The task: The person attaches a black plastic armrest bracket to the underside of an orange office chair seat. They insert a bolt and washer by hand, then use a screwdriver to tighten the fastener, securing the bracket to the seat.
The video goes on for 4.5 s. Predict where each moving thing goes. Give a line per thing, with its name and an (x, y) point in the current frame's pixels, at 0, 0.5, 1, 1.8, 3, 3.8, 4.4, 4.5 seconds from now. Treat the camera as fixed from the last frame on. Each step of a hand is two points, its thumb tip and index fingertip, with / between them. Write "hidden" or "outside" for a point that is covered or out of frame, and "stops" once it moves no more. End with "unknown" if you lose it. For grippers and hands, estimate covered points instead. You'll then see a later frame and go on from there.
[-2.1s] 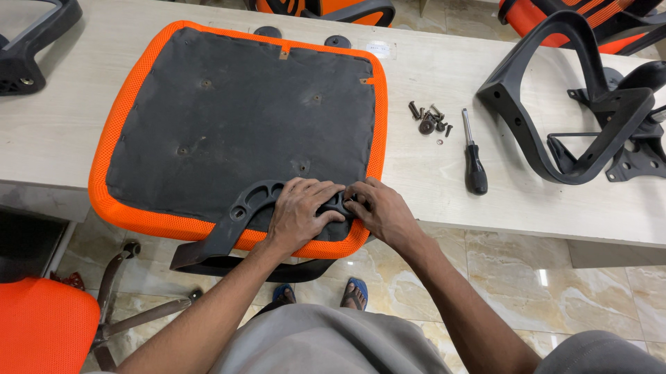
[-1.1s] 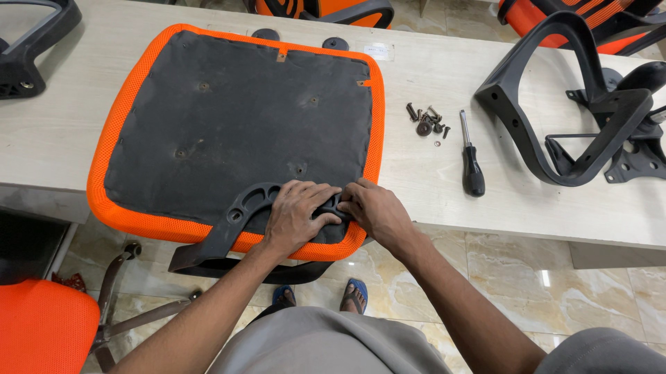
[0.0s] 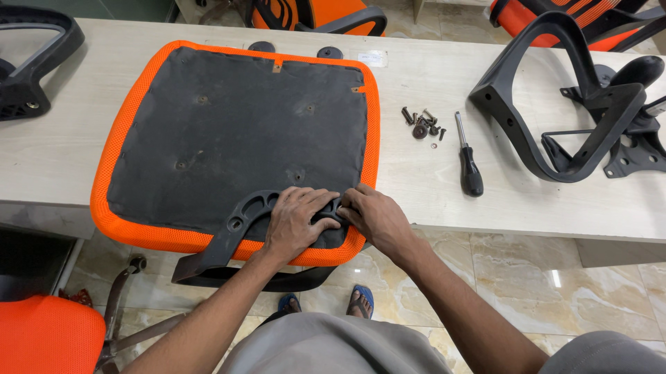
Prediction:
left hand: (339, 226)/(333, 193) (338, 226)/(333, 194) (338, 226)/(333, 194) (339, 227)/(333, 194) (337, 224)/(333, 193) (336, 223)/(332, 190) (367, 199)/(365, 188) (382, 190)/(378, 181)
right hand: (341, 210)/(349, 206) (342, 210)/(348, 206) (343, 209)/(347, 206) (344, 210)/(346, 207) (343, 206)/(347, 204) (340, 207)/(343, 205) (379, 206)/(379, 201) (393, 202)/(393, 199)

